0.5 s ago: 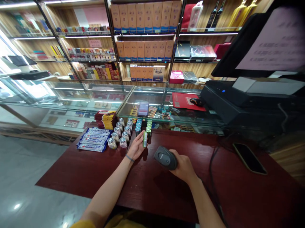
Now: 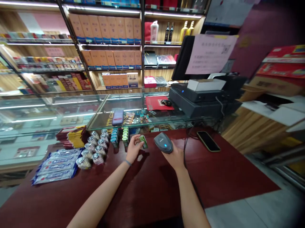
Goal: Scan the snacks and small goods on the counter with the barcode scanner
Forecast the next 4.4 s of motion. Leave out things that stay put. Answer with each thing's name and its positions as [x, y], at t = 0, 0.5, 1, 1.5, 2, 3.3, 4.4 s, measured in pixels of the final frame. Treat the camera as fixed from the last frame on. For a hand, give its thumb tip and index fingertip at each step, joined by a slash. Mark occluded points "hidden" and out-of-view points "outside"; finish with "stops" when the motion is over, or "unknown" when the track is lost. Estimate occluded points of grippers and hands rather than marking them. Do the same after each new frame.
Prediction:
grey handheld barcode scanner: [163, 142] [184, 139] [184, 140] [191, 140] [194, 140] [153, 148] [144, 160]
small green mint tin: [143, 142] [167, 130] [168, 127] [166, 127] [165, 128] hidden hidden
small green mint tin: [125, 140] [125, 140] [125, 140] [125, 140] [125, 140] [126, 145] [125, 147]
left hand: [144, 142]/[140, 136] [167, 132]/[165, 128] [170, 128]/[169, 125] [168, 128]/[167, 126] [168, 130]/[166, 127] [126, 146]/[127, 143] [122, 143]/[124, 138]
right hand: [165, 148]/[166, 145] [182, 143]/[186, 140] [182, 145]/[186, 141] [187, 144]/[193, 140] [190, 144]/[196, 142] [154, 154]/[156, 149] [147, 165]/[145, 156]

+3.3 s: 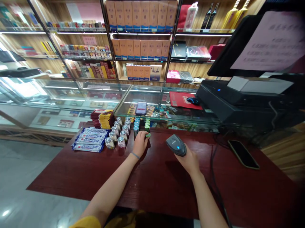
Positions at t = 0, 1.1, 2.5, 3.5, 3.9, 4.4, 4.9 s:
grey handheld barcode scanner: [176, 145] [165, 154] [228, 147] [225, 144] [205, 140] [182, 140] [178, 142]
small green mint tin: [148, 136] [146, 137] [194, 130] stops
left hand: [148, 137]/[149, 134] [145, 133]/[146, 129] [196, 132]/[193, 128] [192, 132]/[189, 124] [166, 133]/[164, 129] [149, 135]/[148, 126] [148, 134]/[149, 130]
right hand: [176, 151]/[179, 147] [168, 160]/[167, 151] [223, 152]/[232, 150] [219, 149]/[228, 147] [202, 146]/[209, 142] [181, 147]/[185, 141] [177, 149]/[181, 143]

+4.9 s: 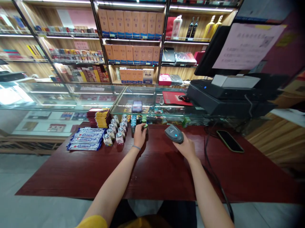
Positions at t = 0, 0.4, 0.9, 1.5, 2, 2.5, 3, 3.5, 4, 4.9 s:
grey handheld barcode scanner: [174, 134] [166, 139] [163, 142] [185, 130] [207, 130] [214, 130] [213, 130] [202, 128] [181, 130] [173, 133]
small green mint tin: [145, 127] [147, 131] [145, 129] [161, 131] [183, 127] [189, 124] stops
left hand: [146, 129]/[146, 125] [146, 128]/[146, 123] [144, 127]/[145, 122] [161, 129]/[158, 126] [184, 127]/[182, 123] [189, 125]/[189, 122] [189, 125]/[187, 120] [173, 124]/[169, 120] [145, 127]/[142, 123] [145, 127]/[146, 122]
right hand: [174, 140]/[177, 134] [169, 144]/[170, 135] [167, 147]/[167, 143] [185, 137]/[188, 133] [205, 136]/[211, 132] [211, 135]/[218, 134] [210, 135]/[216, 134] [200, 135]/[206, 132] [180, 137]/[183, 132] [173, 139]/[175, 133]

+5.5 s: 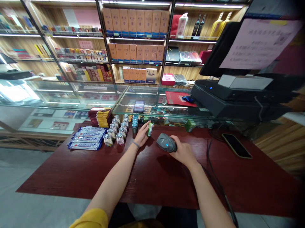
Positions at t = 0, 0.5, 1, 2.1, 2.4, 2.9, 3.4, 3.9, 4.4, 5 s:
grey handheld barcode scanner: [166, 142] [166, 143] [176, 137] [218, 133] [218, 132] [215, 131] [199, 129] [185, 124] [183, 127] [160, 143]
small green mint tin: [150, 130] [149, 129] [153, 127] [194, 128] stops
small green mint tin: [146, 121] [146, 121] [146, 121] [146, 121] [146, 121] [146, 121] [146, 122] [147, 122] [147, 123] [144, 131]
left hand: [149, 126]/[150, 121] [149, 126]/[150, 121] [152, 127]/[149, 122] [194, 131]/[192, 127] [193, 131]/[191, 127] [187, 129]/[185, 124] [155, 124]/[153, 117] [150, 126]/[146, 117] [148, 124]/[148, 121] [143, 127]/[144, 123]
right hand: [170, 149]/[170, 137] [170, 150]/[170, 143] [177, 143]/[180, 138] [214, 138]/[220, 137] [214, 137]/[220, 137] [211, 137]/[217, 137] [197, 135]/[203, 133] [184, 130]/[190, 125] [181, 133]/[187, 130] [165, 148]/[165, 137]

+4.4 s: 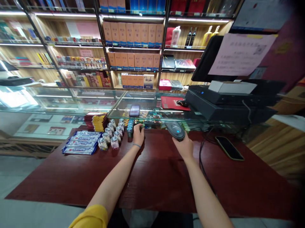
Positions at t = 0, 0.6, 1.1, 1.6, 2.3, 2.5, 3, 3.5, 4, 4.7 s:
grey handheld barcode scanner: [175, 130] [154, 146] [154, 147] [169, 135] [205, 130] [207, 131] [207, 131] [199, 130] [182, 131] [165, 136]
small green mint tin: [142, 127] [139, 134] [139, 135] [146, 135] [184, 133] [187, 134] stops
left hand: [143, 128]/[143, 125] [138, 131]/[139, 127] [138, 130]/[139, 127] [147, 134]/[145, 129] [184, 136]/[183, 130] [187, 137]/[186, 132] [187, 136]/[186, 132] [166, 128]/[163, 124] [143, 127]/[140, 123] [144, 126]/[139, 120]
right hand: [174, 136]/[179, 133] [159, 151]/[158, 141] [159, 153]/[158, 146] [170, 141]/[173, 136] [201, 136]/[207, 134] [203, 136]/[208, 135] [202, 136]/[209, 135] [195, 135]/[201, 133] [179, 137]/[185, 131] [165, 143]/[168, 137]

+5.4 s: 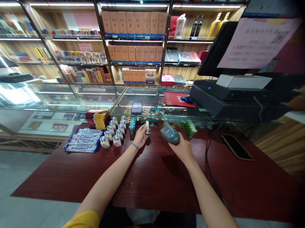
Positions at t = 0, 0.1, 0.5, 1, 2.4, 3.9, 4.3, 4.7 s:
grey handheld barcode scanner: [170, 134] [168, 136] [157, 145] [162, 141] [216, 130] [169, 134] [161, 140] [161, 140]
small green mint tin: [147, 128] [145, 130] [143, 130] [145, 129] [195, 135] stops
left hand: [147, 126]/[147, 125] [144, 127]/[145, 126] [142, 127]/[145, 127] [144, 127]/[146, 127] [194, 139]/[192, 134] [135, 132]/[130, 123] [134, 135]/[133, 125] [134, 134]/[136, 129]
right hand: [170, 141]/[173, 135] [168, 143]/[171, 137] [161, 150]/[162, 142] [165, 147]/[166, 141] [212, 136]/[218, 135] [169, 141]/[173, 134] [162, 146]/[164, 140] [162, 146]/[164, 141]

